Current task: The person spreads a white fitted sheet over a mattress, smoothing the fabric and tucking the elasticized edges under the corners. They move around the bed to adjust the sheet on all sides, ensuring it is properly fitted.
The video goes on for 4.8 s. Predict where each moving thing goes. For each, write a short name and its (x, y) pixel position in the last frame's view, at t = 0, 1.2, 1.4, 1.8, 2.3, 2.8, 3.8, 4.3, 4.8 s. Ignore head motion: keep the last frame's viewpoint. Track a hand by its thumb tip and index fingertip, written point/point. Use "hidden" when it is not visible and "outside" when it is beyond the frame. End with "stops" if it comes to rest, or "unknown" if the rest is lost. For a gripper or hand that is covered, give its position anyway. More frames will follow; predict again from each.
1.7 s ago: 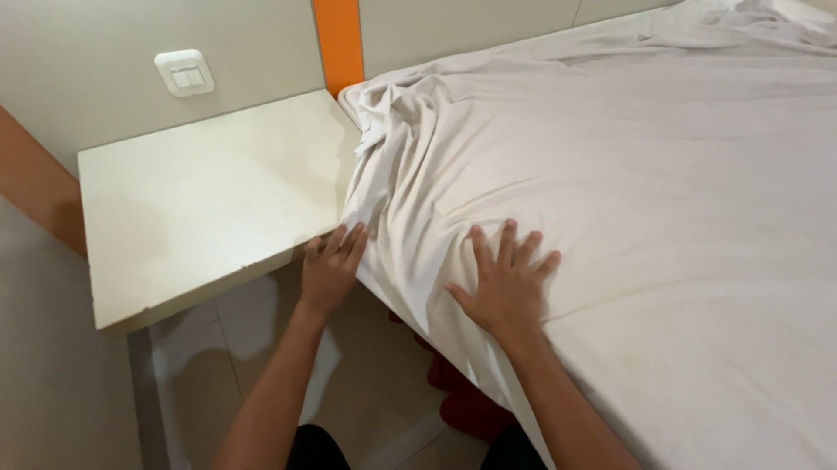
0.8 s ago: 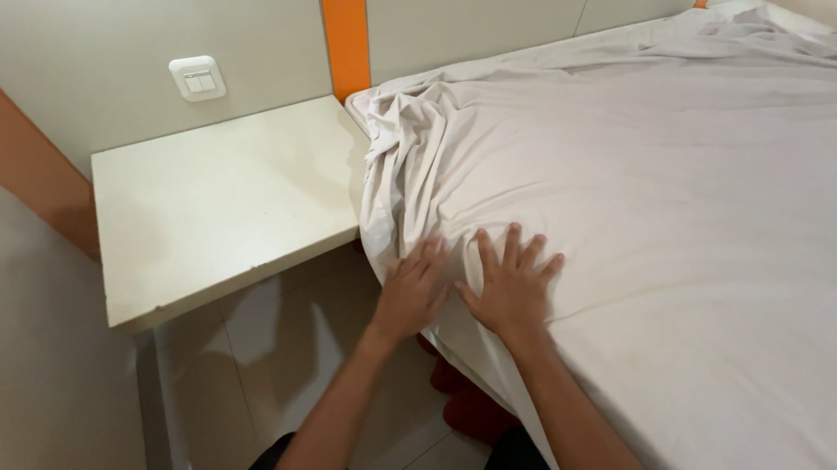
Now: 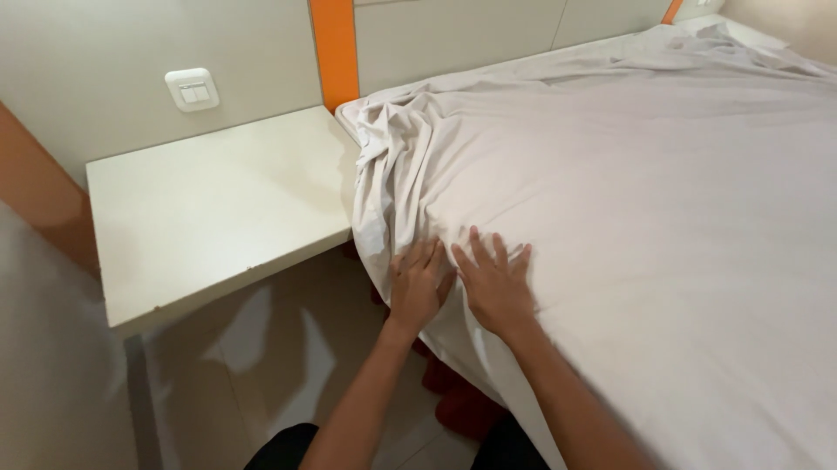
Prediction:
white fitted sheet: (621, 219) (665, 229) (665, 225) (683, 238) (699, 250) (709, 251) (683, 230) (690, 241) (726, 256)
left hand: (449, 271)/(440, 242) (455, 263)/(466, 251) (457, 264)/(465, 252) (457, 261)/(465, 248) (494, 296)/(508, 256) (503, 295)/(531, 285) (487, 273)/(510, 260) (486, 274)/(509, 263) (682, 361)/(698, 330)
right hand: (464, 275)/(456, 245) (500, 300)/(495, 274) (498, 305)/(491, 279) (538, 328)/(554, 287) (543, 341)/(543, 302) (562, 363)/(581, 300) (538, 311)/(555, 265) (541, 328)/(551, 288) (708, 371)/(735, 335)

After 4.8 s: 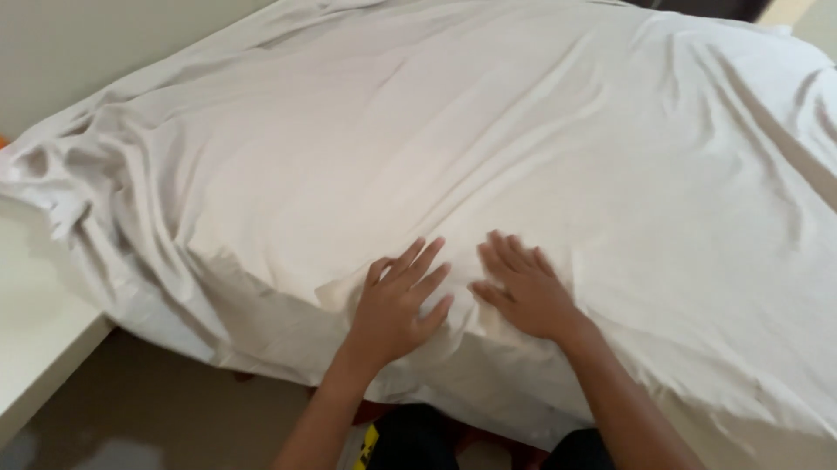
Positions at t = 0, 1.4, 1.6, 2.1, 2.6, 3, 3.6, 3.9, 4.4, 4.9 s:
white fitted sheet: (445, 189) (561, 179) (559, 175) (556, 169) (564, 174) (520, 173) (445, 166) (428, 164) (413, 163) (393, 162)
left hand: (450, 300)/(449, 267) (512, 280)/(513, 271) (519, 274)/(517, 263) (526, 274)/(521, 260) (529, 277)/(525, 266) (508, 263)/(500, 258) (403, 213)/(404, 207) (388, 214)/(389, 206) (279, 253)/(273, 233) (232, 279)/(219, 244)
right hand: (479, 287)/(486, 244) (539, 292)/(533, 273) (549, 299)/(548, 264) (599, 287)/(585, 271) (605, 296)/(592, 285) (542, 283)/(545, 256) (411, 259)/(413, 214) (399, 259)/(399, 219) (313, 272)/(312, 228) (295, 290)/(296, 236)

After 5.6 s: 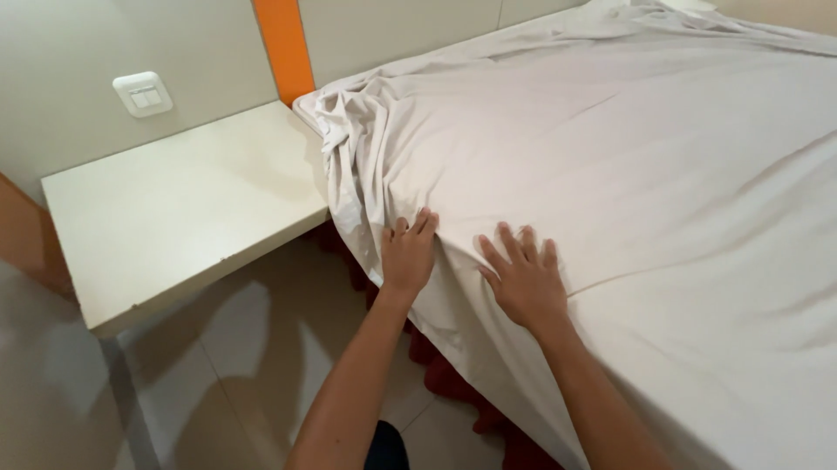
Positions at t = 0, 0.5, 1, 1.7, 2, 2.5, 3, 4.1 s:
white fitted sheet: (621, 202) (619, 204) (612, 184) (550, 213) (547, 235) (541, 261) (540, 236) (498, 182)
left hand: (427, 234)/(432, 214) (433, 240)/(436, 213) (431, 237)/(433, 214) (420, 285)/(416, 272) (419, 305)/(415, 291) (413, 324)/(410, 310) (380, 325)/(377, 314) (327, 175)/(322, 169)
right hand: (481, 272)/(483, 238) (492, 265)/(490, 237) (482, 236)/(492, 211) (445, 285)/(456, 251) (444, 308)/(456, 274) (438, 332)/(452, 296) (413, 336)/(424, 306) (408, 186)/(413, 170)

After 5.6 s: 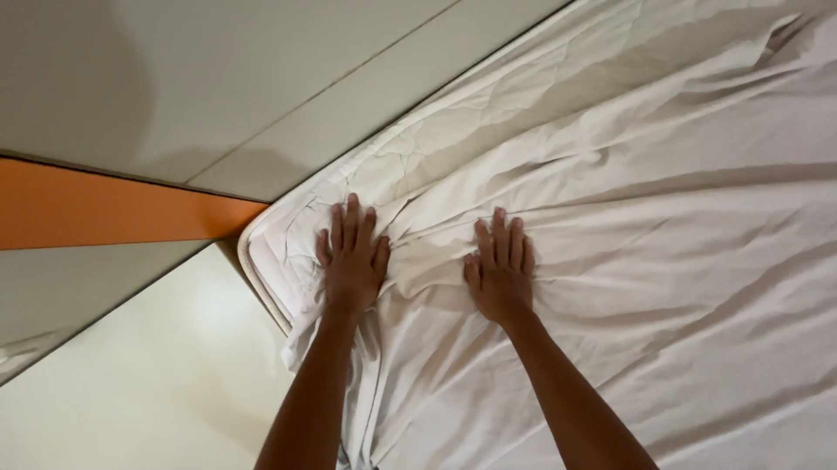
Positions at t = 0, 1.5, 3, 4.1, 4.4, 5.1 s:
white fitted sheet: (628, 274) (571, 271) (487, 260) (501, 263) (499, 258) (617, 303)
left hand: (385, 241)/(369, 209) (310, 260)/(304, 243) (209, 267)/(211, 264) (277, 242)/(242, 224) (254, 239)/(245, 227) (332, 291)/(309, 267)
right hand: (470, 259)/(482, 220) (419, 212)/(412, 197) (300, 251)/(286, 216) (328, 230)/(325, 189) (324, 230)/(320, 189) (431, 287)/(435, 238)

